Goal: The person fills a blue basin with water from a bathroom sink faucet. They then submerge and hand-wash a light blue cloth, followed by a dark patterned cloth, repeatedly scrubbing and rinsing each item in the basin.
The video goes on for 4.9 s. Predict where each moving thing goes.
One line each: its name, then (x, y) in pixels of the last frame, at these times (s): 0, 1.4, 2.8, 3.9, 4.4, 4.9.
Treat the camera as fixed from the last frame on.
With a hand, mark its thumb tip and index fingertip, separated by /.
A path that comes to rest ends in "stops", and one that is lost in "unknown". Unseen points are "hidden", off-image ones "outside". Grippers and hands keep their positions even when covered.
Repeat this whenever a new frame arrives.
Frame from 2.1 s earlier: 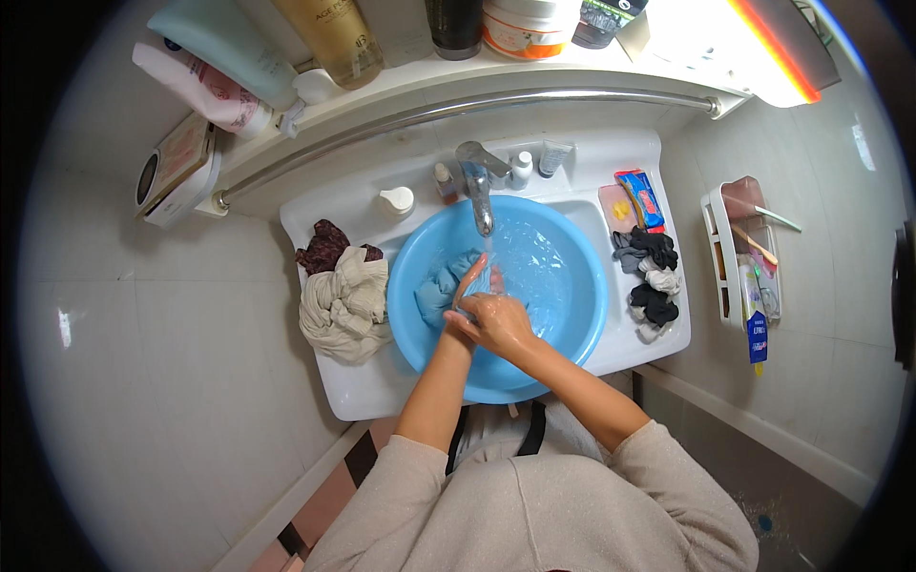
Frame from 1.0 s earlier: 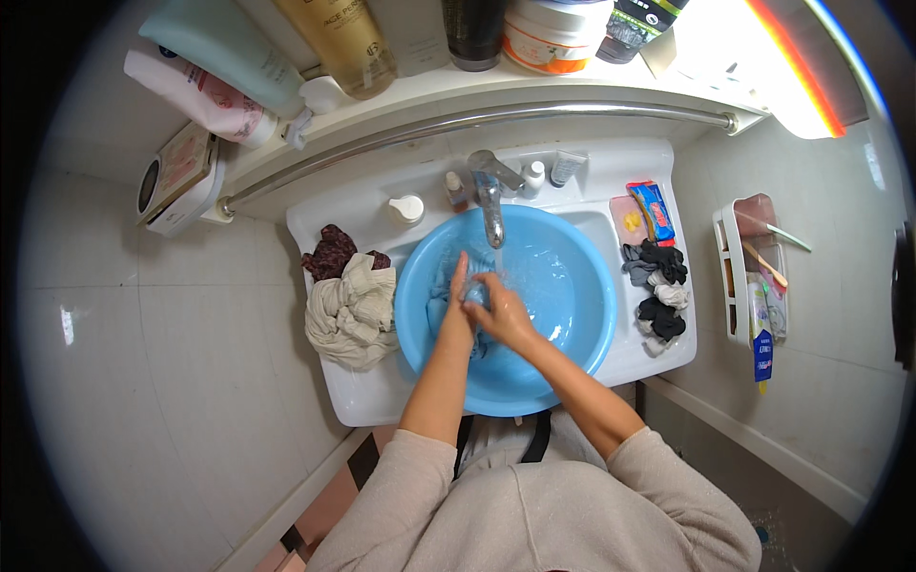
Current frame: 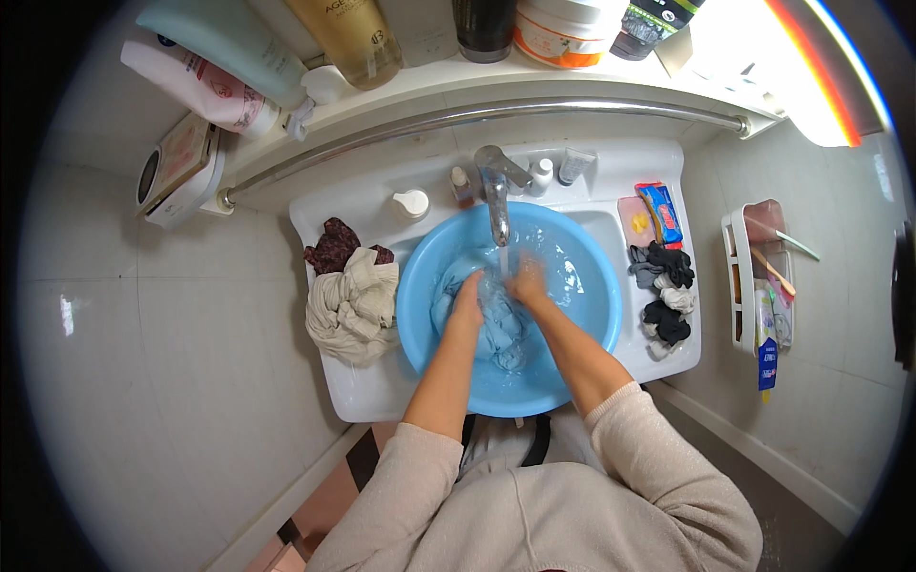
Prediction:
light blue cloth: (491, 305) (490, 294) (527, 289) (507, 317) (492, 287) (486, 286)
left hand: (477, 264)/(488, 268) (476, 255)/(498, 265) (487, 265)/(513, 270) (460, 291)/(487, 284) (478, 259)/(484, 263) (471, 251)/(491, 256)
right hand: (503, 277)/(512, 255) (484, 285)/(487, 277) (469, 318)/(476, 318) (523, 341)/(509, 304) (514, 283)/(513, 257) (475, 314)/(477, 294)

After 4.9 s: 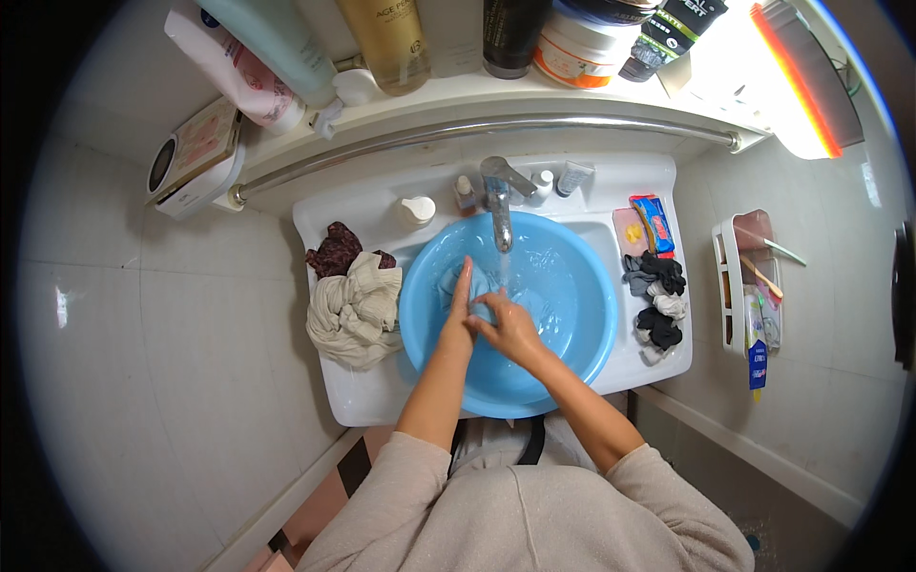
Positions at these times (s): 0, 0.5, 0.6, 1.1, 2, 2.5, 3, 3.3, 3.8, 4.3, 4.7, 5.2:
light blue cloth: (482, 293) (487, 299) (492, 301) (493, 300) (487, 295) (510, 300) (521, 302) (494, 304) (513, 289) (507, 296) (493, 302) (509, 300)
left hand: (468, 260)/(486, 265) (476, 264)/(487, 267) (470, 265)/(477, 269) (486, 270)/(499, 274) (531, 324)/(517, 293) (471, 278)/(470, 283) (466, 277)/(490, 278) (480, 278)/(494, 279) (489, 287)/(468, 269) (456, 268)/(479, 271) (474, 271)/(470, 270) (489, 322)/(478, 287)
right hand: (472, 321)/(475, 301) (501, 272)/(506, 273) (507, 272)/(515, 265) (504, 298)/(500, 282) (496, 294)/(506, 274) (505, 282)/(518, 258) (473, 329)/(481, 324) (489, 288)/(499, 284) (509, 295)/(507, 268) (462, 333)/(466, 317) (492, 274)/(511, 255) (532, 291)/(528, 268)

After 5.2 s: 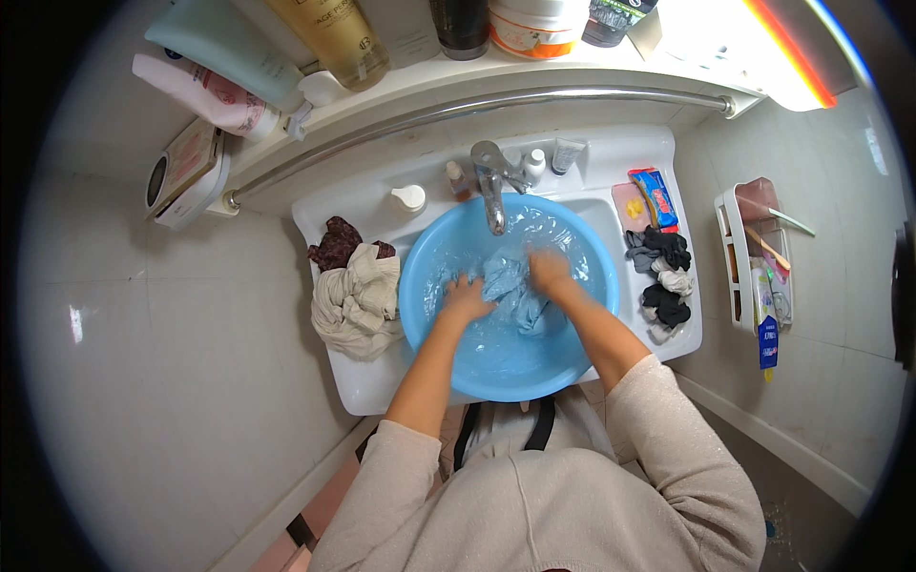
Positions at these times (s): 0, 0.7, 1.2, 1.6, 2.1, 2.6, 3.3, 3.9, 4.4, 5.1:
light blue cloth: (512, 283) (512, 298) (531, 282) (515, 293) (502, 287) (507, 301) (493, 268) (506, 269) (475, 269) (496, 281)
left hand: (493, 306)/(481, 272) (474, 261)/(512, 262) (497, 278)/(516, 271) (482, 278)/(510, 278) (480, 259)/(481, 254) (510, 296)/(511, 279) (489, 299)/(473, 259) (508, 285)/(500, 263) (451, 286)/(450, 271) (475, 253)/(488, 259)
right hand: (535, 272)/(530, 250) (502, 346)/(498, 315) (560, 247)/(556, 244) (548, 240)/(519, 239) (521, 258)/(519, 254) (499, 275)/(483, 282) (506, 270)/(521, 253) (518, 275)/(503, 245) (539, 261)/(541, 248) (516, 278)/(521, 263)

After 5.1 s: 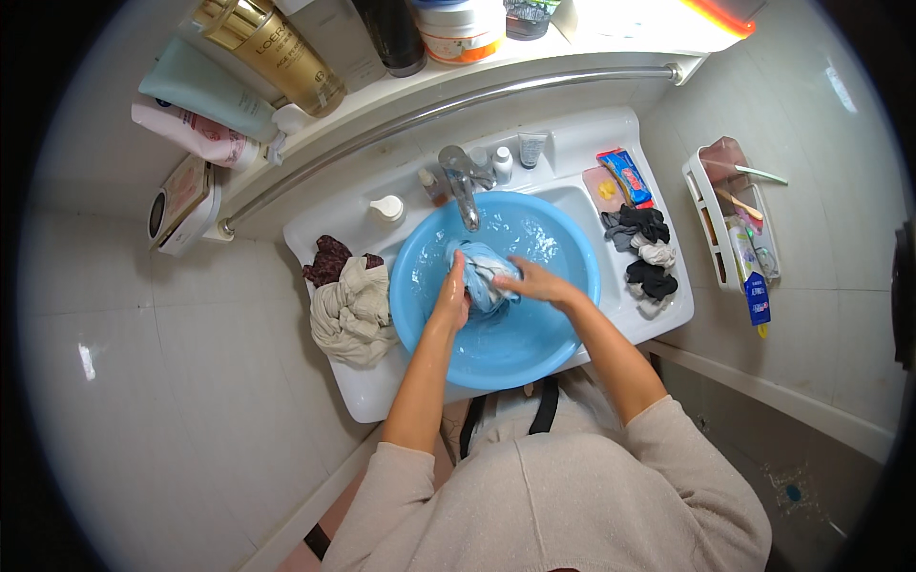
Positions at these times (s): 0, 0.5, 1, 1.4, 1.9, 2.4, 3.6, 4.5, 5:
left hand: (459, 251)/(475, 257) (474, 284)/(463, 271) (456, 249)/(478, 251) (452, 257)/(475, 259) (467, 271)/(459, 260) (459, 250)/(477, 253) (466, 258)/(447, 237) (459, 244)/(478, 250) (469, 258)/(461, 248)
right hand: (501, 270)/(506, 257) (507, 260)/(524, 244) (450, 291)/(454, 276) (451, 286)/(458, 278) (489, 270)/(492, 248) (463, 263)/(469, 259) (508, 255)/(523, 227) (457, 266)/(463, 271) (506, 260)/(514, 243)

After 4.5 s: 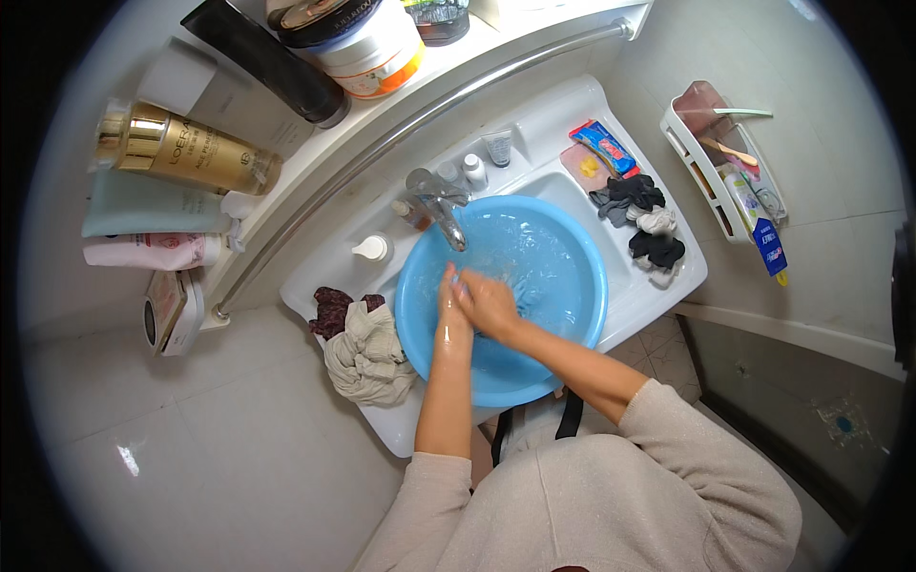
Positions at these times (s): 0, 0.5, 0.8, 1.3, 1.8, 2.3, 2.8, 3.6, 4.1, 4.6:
light blue cloth: (479, 290) (488, 290) (481, 307) (497, 301) (518, 267) (490, 283) (493, 284) (479, 301) (485, 296) (494, 300)
left hand: (451, 264)/(471, 264) (465, 273)/(455, 265) (447, 264)/(462, 262) (478, 266)/(487, 257) (525, 310)/(499, 277) (463, 292)/(431, 265) (474, 332)/(455, 292) (445, 271)/(463, 268) (488, 311)/(462, 288) (456, 303)/(506, 287)
right hand: (453, 290)/(461, 292) (503, 266)/(506, 246) (464, 293)/(466, 282) (489, 284)/(483, 260) (518, 249)/(508, 232) (541, 268)/(541, 233) (527, 267)/(536, 248) (459, 289)/(468, 283) (525, 303)/(510, 257) (532, 319)/(490, 290)

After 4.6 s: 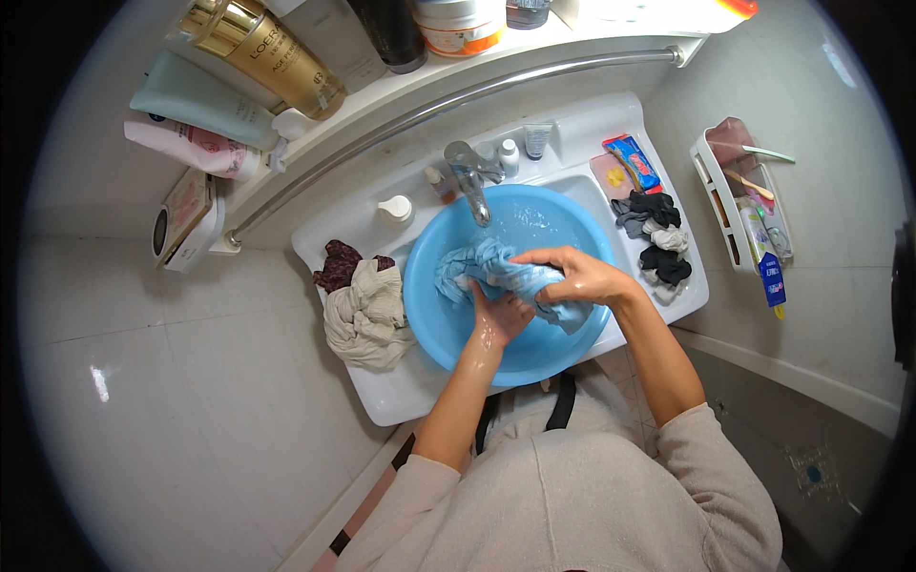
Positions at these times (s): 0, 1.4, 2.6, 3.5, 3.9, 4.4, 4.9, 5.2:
light blue cloth: (510, 279) (488, 256) (498, 250) (492, 254) (492, 260) (509, 254) (488, 289) (502, 279)
left hand: (470, 278)/(520, 272) (478, 240)/(503, 243) (473, 256)/(502, 262) (475, 263)/(487, 271) (462, 243)/(487, 248) (538, 293)/(525, 277) (467, 282)/(492, 277) (434, 264)/(451, 260)
right hand: (546, 299)/(511, 265) (483, 304)/(493, 294) (512, 274)/(510, 249) (521, 275)/(516, 259) (465, 313)/(469, 303) (505, 262)/(519, 260) (489, 326)/(470, 306) (522, 256)/(529, 240)

